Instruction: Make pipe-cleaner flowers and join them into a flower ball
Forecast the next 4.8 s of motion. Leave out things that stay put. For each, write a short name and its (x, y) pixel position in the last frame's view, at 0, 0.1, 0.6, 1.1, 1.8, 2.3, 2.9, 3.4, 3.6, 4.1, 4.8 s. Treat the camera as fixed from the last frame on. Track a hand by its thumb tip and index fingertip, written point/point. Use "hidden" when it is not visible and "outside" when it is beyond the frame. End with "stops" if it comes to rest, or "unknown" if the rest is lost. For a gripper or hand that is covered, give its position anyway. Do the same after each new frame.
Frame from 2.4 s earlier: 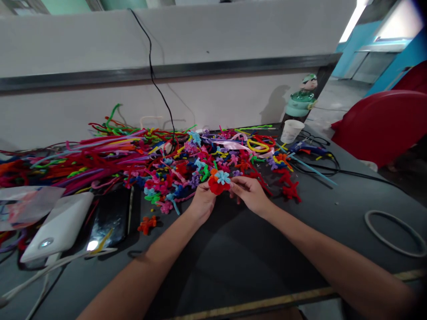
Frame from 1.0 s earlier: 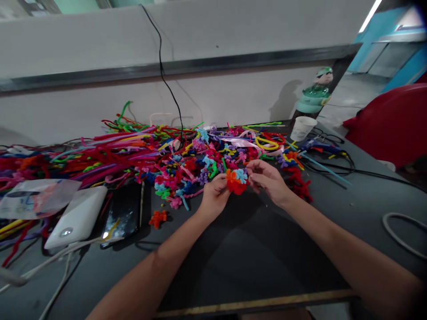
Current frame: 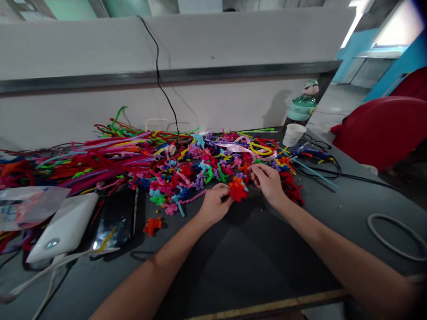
red, orange and blue pipe-cleaner flower bunch: (238, 188) (239, 191) (245, 198) (206, 171) (210, 172) (241, 190) (238, 187) (225, 178) (219, 175) (224, 176) (219, 174)
yellow pipe-cleaner flower: hidden hidden hidden hidden hidden hidden hidden (231, 149) (246, 163) (232, 186) (241, 181)
left hand: (235, 196)/(237, 200) (235, 196)/(237, 202) (236, 204)/(242, 210) (210, 177)/(214, 176) (212, 177)/(216, 177) (233, 196)/(235, 201) (231, 195)/(233, 199) (224, 184)/(229, 188) (222, 181)/(225, 182) (229, 186)/(230, 186) (223, 183)/(225, 183)
right hand: (253, 168)/(249, 172) (245, 165)/(242, 166) (229, 169)/(225, 170) (247, 168)/(246, 159) (237, 165)/(229, 163) (234, 166)/(230, 168) (228, 155)/(224, 156) (236, 149)/(234, 150) (241, 166)/(237, 163) (233, 189)/(232, 186) (238, 186)/(236, 181)

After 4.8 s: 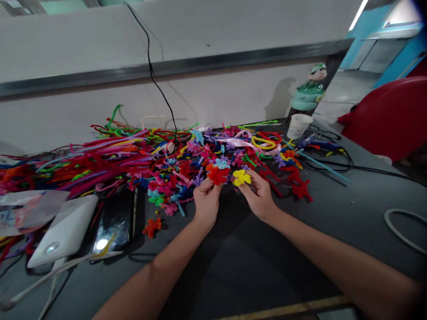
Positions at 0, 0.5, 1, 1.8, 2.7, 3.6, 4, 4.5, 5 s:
red, orange and blue pipe-cleaner flower bunch: (218, 172) (217, 171) (221, 171) (240, 196) (230, 184) (228, 180) (245, 202) (234, 190) (194, 172)
yellow pipe-cleaner flower: (242, 178) (232, 176) (233, 184) hidden hidden hidden (239, 186) stops
left hand: (223, 180)/(225, 180) (224, 179)/(226, 180) (228, 179)/(229, 178) (231, 200)/(234, 208) (228, 193)/(233, 196) (225, 190)/(232, 194) (236, 208)/(236, 218) (231, 199)/(236, 205) (201, 174)/(203, 176)
right hand: (238, 183)/(236, 178) (240, 181)/(232, 182) (238, 189)/(230, 190) (209, 160)/(200, 158) (227, 150)/(219, 145) (215, 140)/(214, 128) (214, 162)/(207, 159) (222, 168)/(222, 171) (220, 176)/(217, 175)

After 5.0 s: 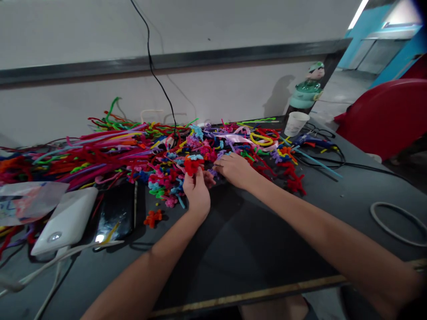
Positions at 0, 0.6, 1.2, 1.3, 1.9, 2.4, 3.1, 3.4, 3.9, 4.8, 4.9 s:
red, orange and blue pipe-cleaner flower bunch: (194, 165) (195, 164) (214, 163) (211, 163) (202, 161) (209, 162) (216, 167) (218, 167) (208, 165) (220, 168) (230, 176)
lavender pipe-cleaner flower: hidden (228, 152) (228, 162) (227, 163) (228, 168) (233, 162) (229, 172) (229, 168) (226, 166) (246, 153) (248, 153)
purple pipe-cleaner flower with stem: (217, 167) (222, 159) (224, 180) (222, 185) (223, 190) stops
left hand: (201, 167)/(203, 169) (203, 166)/(206, 167) (216, 170)/(218, 170) (215, 169)/(216, 170) (211, 165)/(212, 167) (215, 169)/(215, 169) (220, 175)/(223, 178) (222, 174)/(224, 177) (214, 171)/(216, 173) (220, 175)/(224, 173) (223, 179)/(229, 179)
right hand: (218, 170)/(215, 170) (226, 157)/(219, 159) (227, 174)/(222, 175) (227, 172)/(224, 172) (233, 167)/(228, 168) (231, 170)/(227, 166) (225, 175)/(225, 171) (227, 175)/(228, 173) (229, 171)/(228, 172) (251, 154)/(247, 154) (251, 152)/(247, 152)

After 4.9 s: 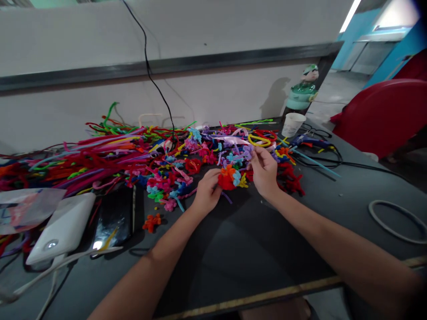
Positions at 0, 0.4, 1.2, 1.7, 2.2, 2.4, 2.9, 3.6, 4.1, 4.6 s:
red, orange and blue pipe-cleaner flower bunch: (229, 178) (231, 182) (227, 175) (228, 175) (220, 170) (221, 169) (226, 175) (228, 175) (228, 179) (220, 170)
lavender pipe-cleaner flower: (246, 155) (232, 166) (236, 164) (234, 165) (232, 163) (233, 162) (230, 168) (230, 166) (229, 170) (230, 177)
left hand: (222, 181)/(228, 181) (222, 182)/(229, 181) (226, 180)/(230, 177) (225, 181)/(228, 181) (222, 176)/(222, 176) (225, 176)/(226, 173) (230, 180)/(232, 179) (225, 179)/(226, 178) (232, 182)/(233, 183) (225, 176)/(225, 174)
right hand: (249, 154)/(245, 154) (235, 167)/(229, 168) (237, 162)/(234, 164) (235, 163)/(232, 165) (234, 164)/(231, 166) (236, 161)/(234, 165) (232, 165)/(228, 168) (232, 164)/(228, 168) (235, 169)/(230, 170) (239, 176)/(235, 176)

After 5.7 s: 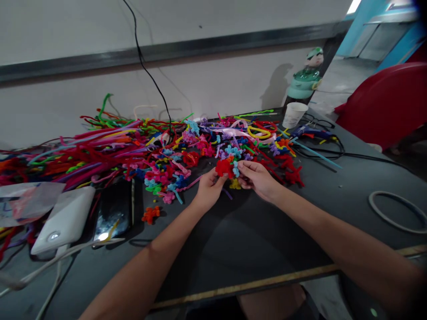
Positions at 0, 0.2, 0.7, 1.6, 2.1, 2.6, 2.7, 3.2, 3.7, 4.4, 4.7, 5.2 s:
red, orange and blue pipe-cleaner flower bunch: (227, 167) (227, 167) (227, 167) (226, 166) (228, 168) (230, 166) (227, 167) (225, 167) (226, 167) (233, 174) (236, 176) (228, 173)
left hand: (231, 173)/(231, 177) (229, 171)/(230, 178) (230, 175)/(232, 177) (230, 174)/(230, 181) (230, 176)/(233, 178) (230, 175)/(231, 181) (229, 173)/(230, 181) (230, 175)/(234, 177) (227, 175)/(231, 178) (226, 180)/(229, 184) (229, 182)/(234, 187) (224, 176)/(228, 181)
right hand: (238, 165)/(240, 173) (240, 162)/(240, 164) (240, 172)/(234, 169) (240, 175)/(233, 170) (243, 171)/(236, 169) (243, 172)/(238, 171) (243, 171)/(237, 169) (240, 172)/(235, 172) (237, 176)/(238, 163) (240, 162)/(242, 171) (238, 163)/(242, 171) (257, 161)/(248, 164)

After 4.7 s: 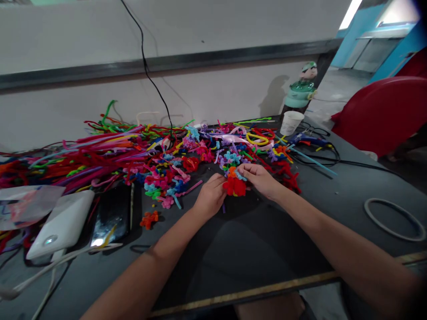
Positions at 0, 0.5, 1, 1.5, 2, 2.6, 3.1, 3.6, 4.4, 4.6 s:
red, orange and blue pipe-cleaner flower bunch: (235, 182) (227, 179) (229, 180) (233, 183) (232, 184) (226, 168) (221, 170) (224, 173) (226, 179) (226, 178)
left hand: (228, 188)/(232, 192) (223, 181)/(226, 187) (222, 184)/(228, 185) (225, 187)/(230, 187) (224, 186)/(232, 188) (221, 172)/(220, 184) (219, 172)/(220, 179) (223, 175)/(223, 185) (225, 182)/(229, 184) (225, 183)/(229, 184)
right hand: (237, 170)/(240, 177) (253, 168)/(246, 171) (237, 157)/(237, 167) (235, 173)/(236, 176) (236, 172)/(232, 171) (242, 162)/(242, 166) (235, 170)/(235, 176) (232, 176)/(229, 175) (238, 174)/(236, 171) (239, 172)/(235, 165)

